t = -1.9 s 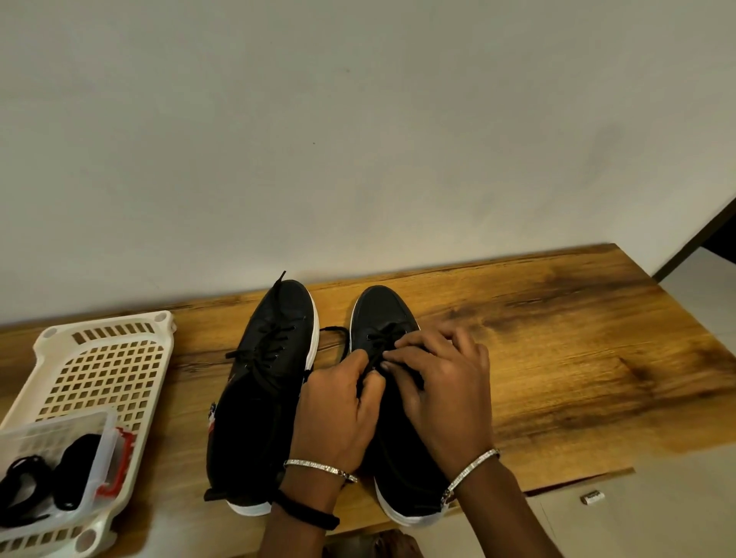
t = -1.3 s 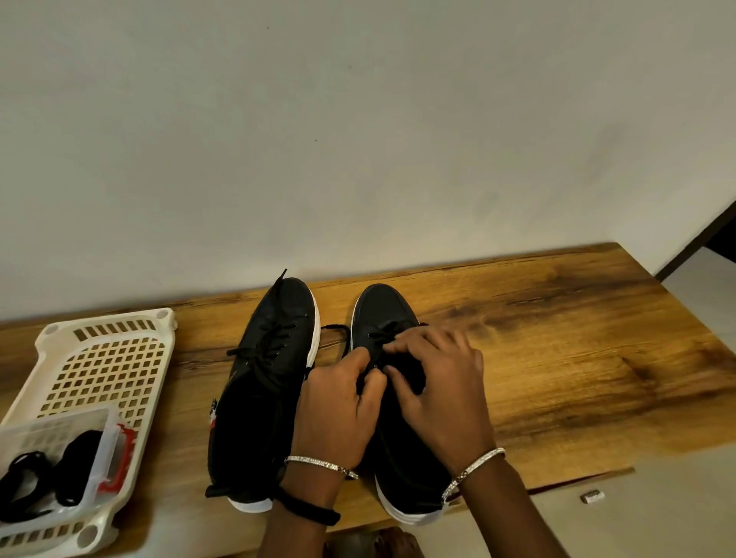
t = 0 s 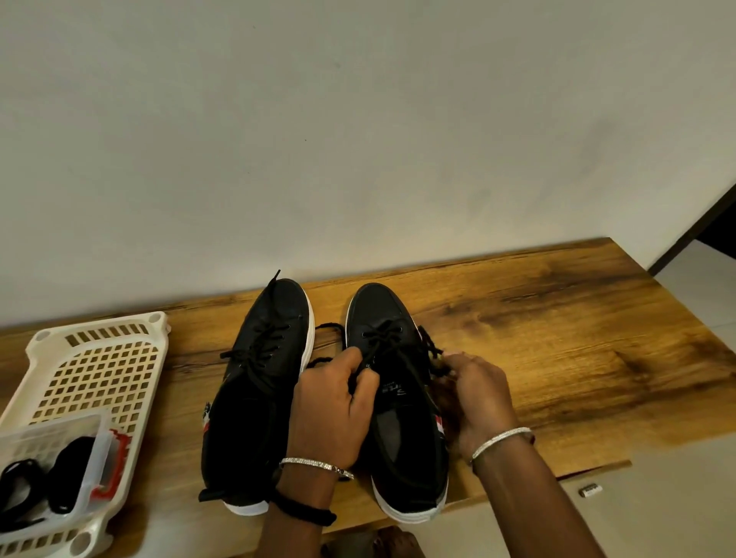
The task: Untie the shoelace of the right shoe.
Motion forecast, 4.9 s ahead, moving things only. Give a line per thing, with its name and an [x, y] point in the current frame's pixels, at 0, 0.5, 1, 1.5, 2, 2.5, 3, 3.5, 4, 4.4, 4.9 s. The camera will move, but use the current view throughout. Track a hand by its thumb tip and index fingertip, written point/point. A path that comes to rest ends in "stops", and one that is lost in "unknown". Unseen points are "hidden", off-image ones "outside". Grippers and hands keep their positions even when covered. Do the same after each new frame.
black shoelace: [428, 357] [388, 349] [443, 335] [403, 346] [404, 348] [388, 344] [376, 335] [402, 347] [366, 331] [399, 348] [372, 336]
left hand: [369, 365]/[356, 390] [371, 363]/[358, 388] [372, 365]/[356, 391] [377, 343]/[380, 341] [401, 356]/[399, 341] [355, 352]/[351, 341] [337, 329]/[347, 335] [401, 356]/[400, 350] [336, 325]/[328, 316] [390, 354]/[389, 356] [364, 338]/[361, 305]
right hand: [438, 348]/[440, 352] [389, 359]/[388, 351] [434, 338]/[456, 328] [410, 353]/[409, 354] [416, 361]/[409, 359] [421, 357]/[416, 356] stops

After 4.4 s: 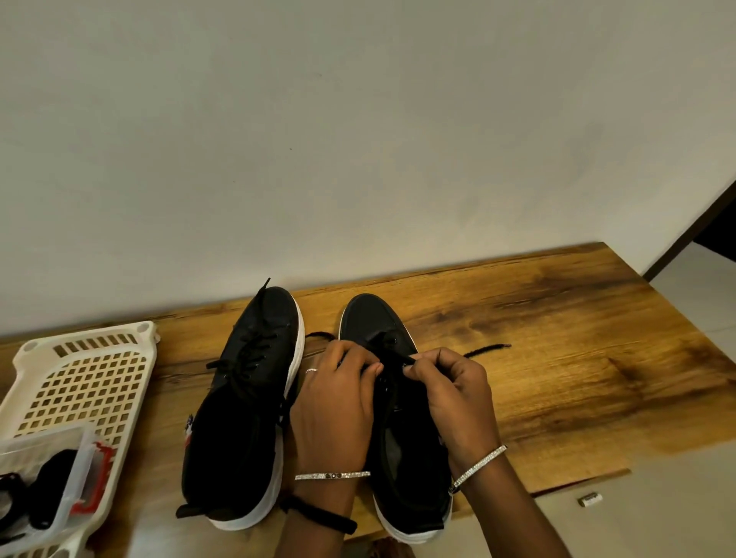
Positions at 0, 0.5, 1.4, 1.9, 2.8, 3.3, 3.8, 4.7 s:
black shoelace: [386, 357] [359, 345] [339, 342] [376, 348] [390, 353] [373, 353] [409, 350] [375, 351]
left hand: [378, 363]/[376, 365] [350, 347]/[347, 314] [313, 340]/[296, 309] [390, 396]/[374, 374] [365, 374]/[354, 383] stops
right hand: [406, 367]/[403, 371] [407, 366]/[403, 368] [404, 367]/[403, 366] [400, 344]/[389, 336] [413, 347]/[414, 363] [375, 376]/[375, 356] [431, 342]/[433, 344] [371, 378]/[372, 367]

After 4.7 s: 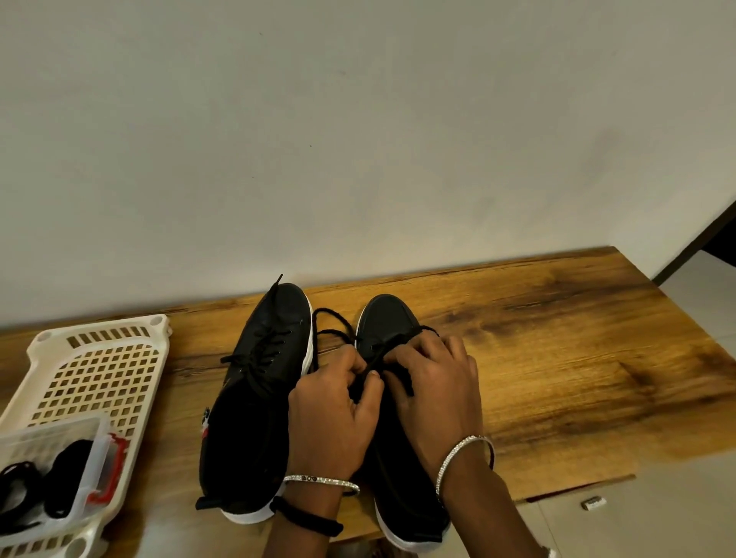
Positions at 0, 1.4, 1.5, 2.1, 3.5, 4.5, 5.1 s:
black shoelace: [389, 350] [391, 350] [384, 355] [439, 355] [404, 351] [407, 352] [373, 336]
left hand: [376, 370]/[368, 380] [375, 368]/[365, 382] [374, 369]/[365, 381] [371, 369]/[365, 383] [371, 341]/[372, 345] [401, 365]/[401, 350] [345, 340]/[336, 322]
right hand: [384, 377]/[386, 365] [395, 358]/[399, 335] [381, 377]/[383, 361] [466, 354]/[464, 355] [424, 365]/[421, 362] stops

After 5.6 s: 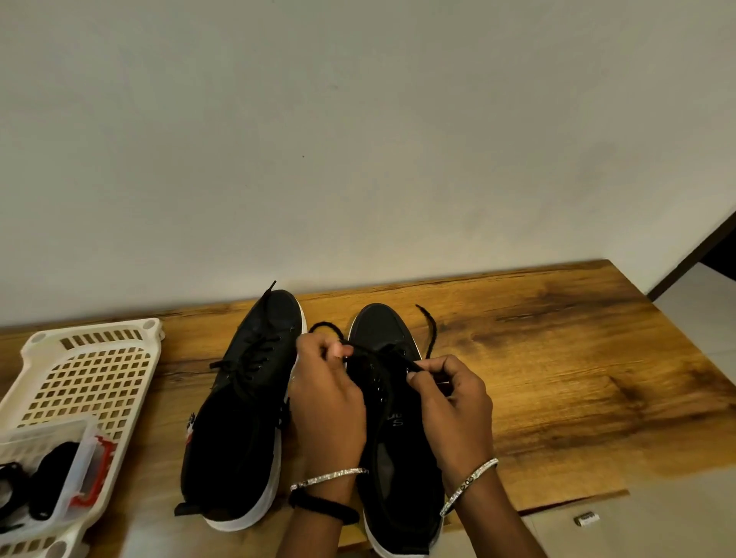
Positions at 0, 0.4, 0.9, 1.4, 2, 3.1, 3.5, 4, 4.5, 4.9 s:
black shoelace: [363, 351] [390, 357] [355, 351] [387, 359] [333, 361] [378, 357] [370, 365] [399, 353] [369, 367] [399, 349]
black sneaker with white sole: [397, 430] [399, 431] [395, 430] [396, 430] [394, 430] [395, 431] [387, 433] [387, 433] [381, 436] [388, 435]
left hand: [330, 346]/[337, 347] [376, 365]/[380, 341] [314, 346]/[322, 344] [380, 360]/[383, 356] [295, 334]/[313, 339] [404, 407]/[381, 382] [362, 395]/[355, 388] [359, 392]/[346, 391] [359, 383]/[346, 392] [355, 383]/[342, 394]
right hand: [413, 374]/[409, 372] [411, 375]/[408, 372] [410, 375]/[407, 373] [408, 375]/[405, 373] [410, 375]/[406, 373] [398, 352]/[387, 344] [373, 367]/[364, 340] [410, 349]/[410, 354] [371, 378]/[363, 357] [422, 342]/[416, 349]

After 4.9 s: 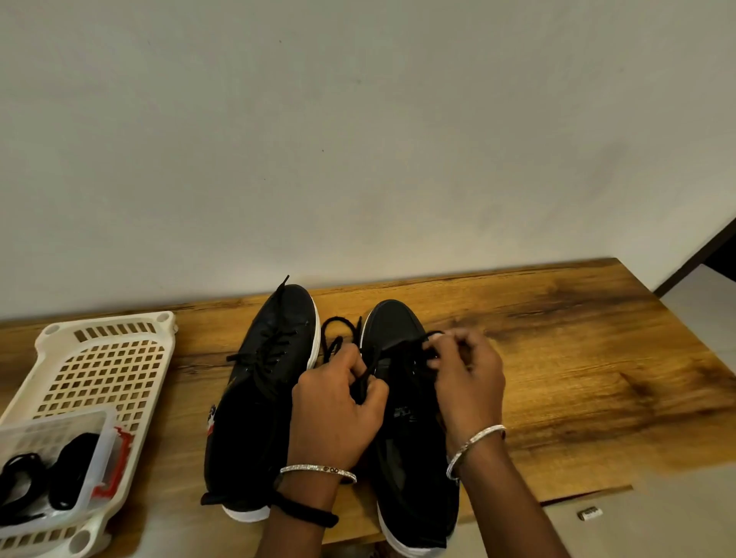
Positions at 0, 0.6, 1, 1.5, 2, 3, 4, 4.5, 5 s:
black shoelace: [416, 344] [390, 353] [436, 345] [389, 363] [445, 357] [455, 371] [460, 358] [437, 359] [461, 357]
left hand: [374, 377]/[362, 387] [375, 375]/[364, 384] [372, 375]/[362, 386] [375, 376]/[363, 385] [373, 377]/[364, 388] [372, 377]/[362, 388] [406, 386]/[415, 373] [404, 388]/[413, 375] [400, 387]/[409, 373]
right hand: [439, 337]/[434, 344] [382, 367]/[382, 366] [477, 346]/[464, 340] [382, 368]/[380, 357] [486, 343]/[486, 338] [477, 342]/[471, 346] [486, 343]/[481, 344] [426, 358]/[425, 354] [483, 343]/[476, 344]

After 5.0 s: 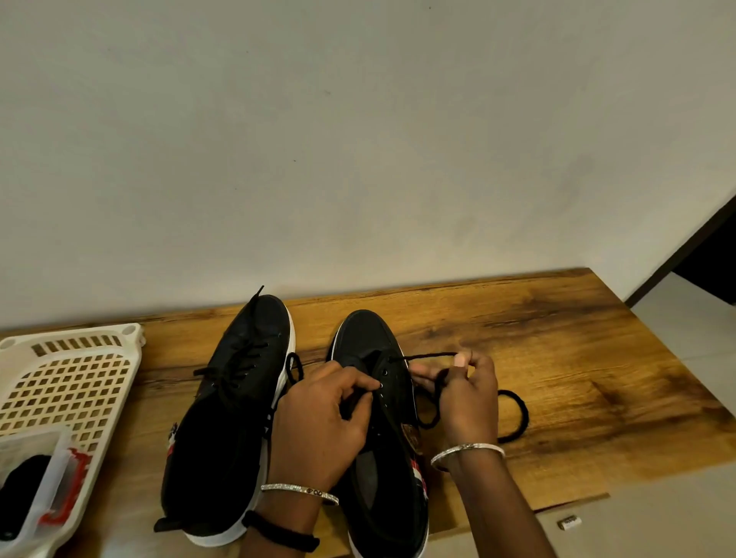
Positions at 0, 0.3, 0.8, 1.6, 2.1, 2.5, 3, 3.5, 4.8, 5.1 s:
black shoelace: [435, 368] [425, 359] [418, 359] [405, 365] [428, 349] [401, 366] [426, 350] [403, 362] [425, 355] [401, 365]
right hand: [457, 354]/[450, 355] [422, 348]/[437, 323] [432, 349]/[429, 349] [405, 363]/[402, 365] [427, 353]/[442, 331] [401, 364]/[397, 366] [432, 358]/[444, 334] [411, 357]/[410, 361] [423, 357]/[433, 336] [398, 369]/[394, 365]

